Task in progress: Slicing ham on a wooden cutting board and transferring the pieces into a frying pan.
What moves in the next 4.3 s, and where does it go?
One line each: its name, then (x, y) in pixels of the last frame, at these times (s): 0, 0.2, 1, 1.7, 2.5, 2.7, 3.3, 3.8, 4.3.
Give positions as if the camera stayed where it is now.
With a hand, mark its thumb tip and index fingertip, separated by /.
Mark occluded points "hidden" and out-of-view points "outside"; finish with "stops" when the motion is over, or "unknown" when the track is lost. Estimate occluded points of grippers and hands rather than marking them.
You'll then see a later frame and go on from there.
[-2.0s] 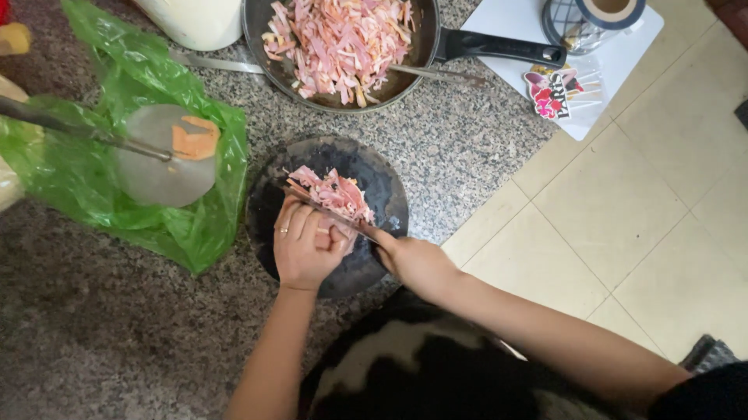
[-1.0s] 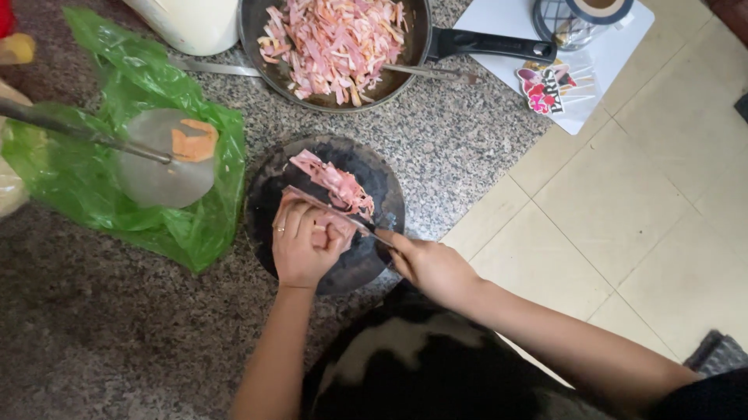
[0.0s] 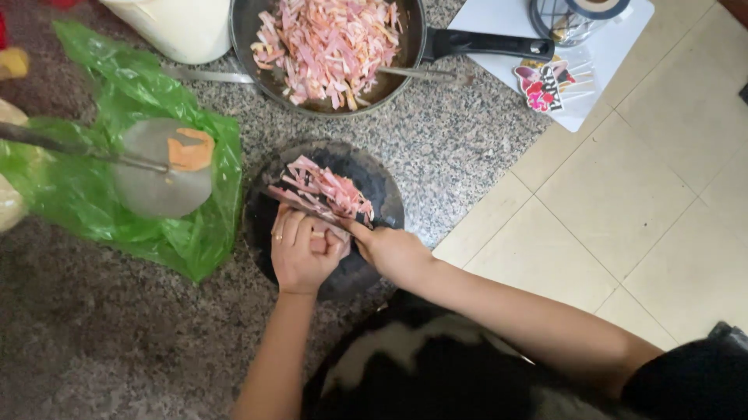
kitchen knife with wooden handle: (330, 218) (353, 232) (370, 242) (354, 235) (350, 234) (327, 218) (367, 242) (336, 226) (367, 247)
right hand: (363, 243)/(349, 226) (386, 260)/(369, 241) (404, 266)/(387, 246) (387, 259)/(378, 241) (385, 260)/(375, 242) (363, 248)/(353, 232) (405, 269)/(389, 249) (381, 261)/(365, 238) (410, 273)/(391, 252)

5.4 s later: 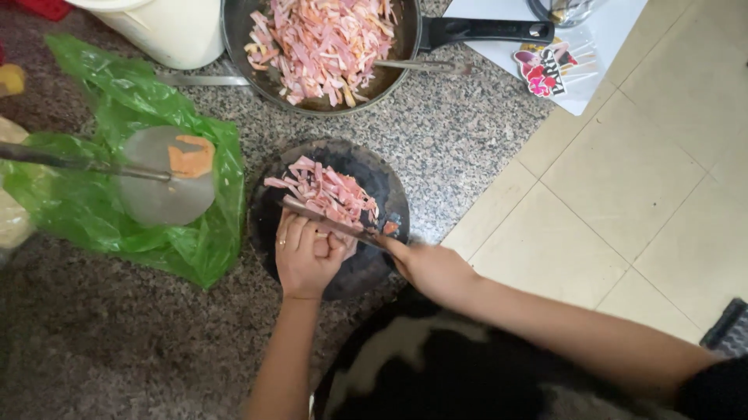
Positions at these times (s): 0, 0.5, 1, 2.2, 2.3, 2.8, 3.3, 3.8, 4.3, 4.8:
kitchen knife with wooden handle: (358, 234) (338, 219) (362, 220) (376, 223) (377, 227) (373, 232) (413, 211) (414, 200) stops
stack of ham slices: (320, 238) (318, 246) (311, 274) (249, 370) stops
bunch of ham strips: (330, 191) (330, 191) (330, 191) (330, 191) (330, 191) (330, 191) (330, 174) (336, 187) (331, 183) (326, 182)
left hand: (333, 235)/(322, 224) (333, 232)/(323, 217) (347, 234)/(329, 214) (340, 233)/(347, 224) (345, 226)/(350, 213) (347, 217)/(356, 215) (287, 161)/(277, 148) (336, 220)/(323, 174) (353, 218)/(354, 209) (358, 199)/(353, 198)
right hand: (398, 260)/(381, 242) (372, 240)/(357, 222) (398, 251)/(384, 230) (410, 256)/(411, 218) (410, 259)/(411, 220) (407, 262)/(405, 229) (443, 250)/(440, 238) (437, 229)/(431, 222) (431, 229)/(428, 219) (438, 226)/(429, 221)

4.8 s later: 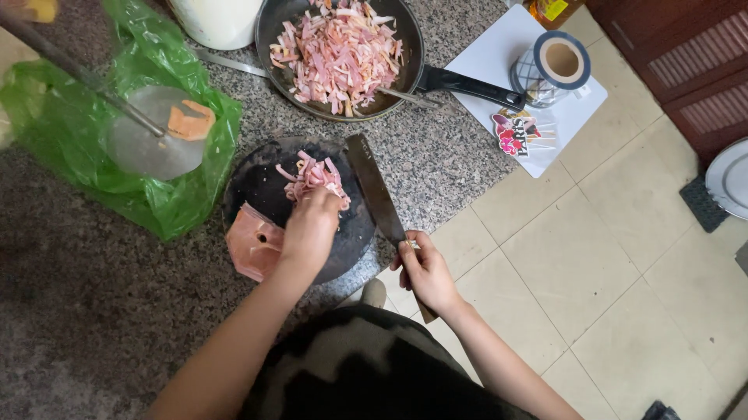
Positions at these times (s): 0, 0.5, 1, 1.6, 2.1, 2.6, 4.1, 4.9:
kitchen knife with wooden handle: (387, 219) (371, 229) (344, 243) (393, 95) (408, 137) (419, 162) (457, 302) (363, 245)
stack of ham slices: (257, 243) (257, 243) (257, 243) (257, 243) (257, 243) (257, 243) (355, 208) (362, 188)
bunch of ham strips: (316, 180) (315, 193) (301, 196) (342, 61) hidden hidden hidden hidden
left hand: (338, 209)/(334, 206) (337, 232)/(274, 182) (324, 230)/(282, 177) (328, 91)/(319, 52) (336, 243)/(336, 248) (349, 101)/(337, 73) (303, 224)/(300, 214) (321, 221)/(318, 216)
right hand: (405, 245)/(397, 241) (392, 245)/(383, 245) (366, 260)/(355, 258) (399, 134)/(402, 107) (418, 163)/(414, 149) (424, 197)/(426, 175) (457, 337)/(463, 318) (385, 280)/(376, 257)

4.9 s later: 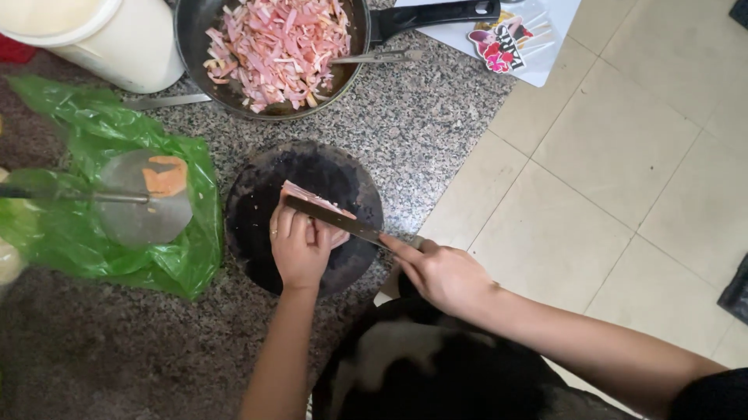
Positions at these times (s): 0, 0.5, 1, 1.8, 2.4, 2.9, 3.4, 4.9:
kitchen knife with wooden handle: (366, 233) (321, 213) (317, 212) (310, 202) (355, 229) (323, 216) (341, 222) (321, 215)
stack of ham slices: (313, 217) (310, 213) (302, 212) (293, 219) (297, 218) (290, 222) (287, 227) (288, 230)
right hand: (400, 261)/(385, 239) (348, 238)/(335, 216) (347, 236)/(335, 213) (337, 227)/(324, 211) (384, 254)/(374, 240) (358, 243)/(346, 222) (370, 248)/(358, 234) (353, 239)/(344, 225)

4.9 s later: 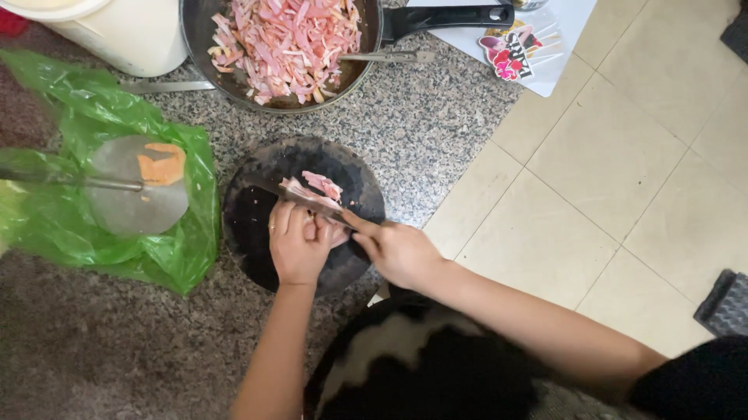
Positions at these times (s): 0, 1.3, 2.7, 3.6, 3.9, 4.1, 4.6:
kitchen knife with wooden handle: (327, 211) (311, 201) (351, 226) (342, 218) (361, 233) (361, 231) (357, 228)
right hand: (359, 237)/(349, 223) (339, 225)/(326, 208) (378, 247)/(363, 231) (371, 242)/(355, 227) (392, 258)/(375, 238) stops

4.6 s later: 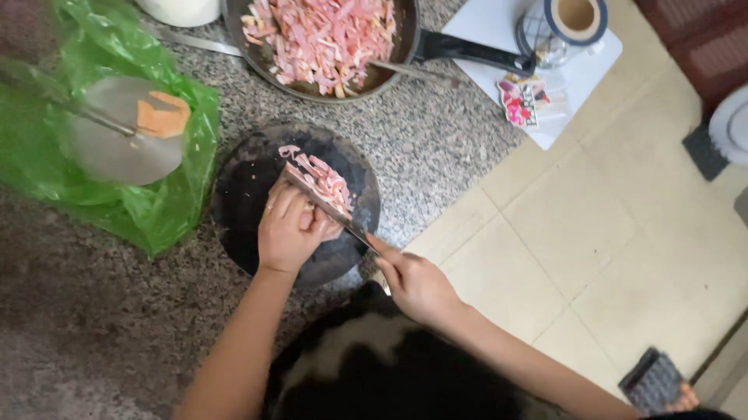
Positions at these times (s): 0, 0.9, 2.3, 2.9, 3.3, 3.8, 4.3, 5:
kitchen knife with wooden handle: (353, 229) (348, 220) (341, 218) (322, 205) (327, 205) (324, 199) (348, 208) (353, 223)
stack of ham slices: (310, 208) (307, 214) (309, 213) (308, 213) (310, 214) (307, 214) (318, 217) (316, 224)
left hand: (318, 208)/(311, 200) (319, 210)/(314, 204) (316, 207)/(311, 198) (317, 207)/(310, 199) (321, 207)/(314, 200) (318, 209)/(314, 202) (317, 209)/(314, 198) (334, 168)/(334, 170)
right hand: (380, 264)/(368, 242) (377, 253)/(362, 231) (369, 248)/(353, 226) (349, 236)/(334, 212) (355, 236)/(339, 215) (349, 231)/(334, 211) (372, 236)/(361, 215) (365, 253)/(367, 224)

